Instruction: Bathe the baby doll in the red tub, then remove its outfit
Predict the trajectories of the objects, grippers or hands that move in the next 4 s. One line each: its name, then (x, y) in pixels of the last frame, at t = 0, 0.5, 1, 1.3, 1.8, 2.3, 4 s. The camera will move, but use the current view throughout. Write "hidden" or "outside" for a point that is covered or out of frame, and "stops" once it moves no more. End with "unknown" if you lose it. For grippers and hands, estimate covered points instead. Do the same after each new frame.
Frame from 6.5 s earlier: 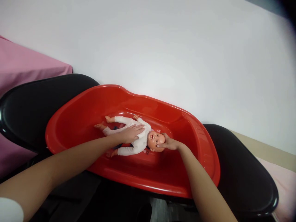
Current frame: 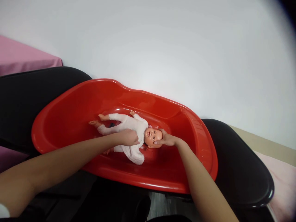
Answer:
small white washcloth: hidden (140, 146) (140, 147) (138, 151) (138, 155) (135, 157) (141, 156)

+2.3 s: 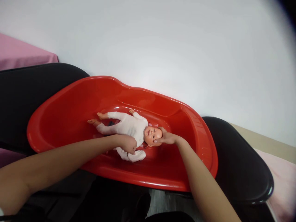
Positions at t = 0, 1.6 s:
small white washcloth: (135, 155) (141, 154)

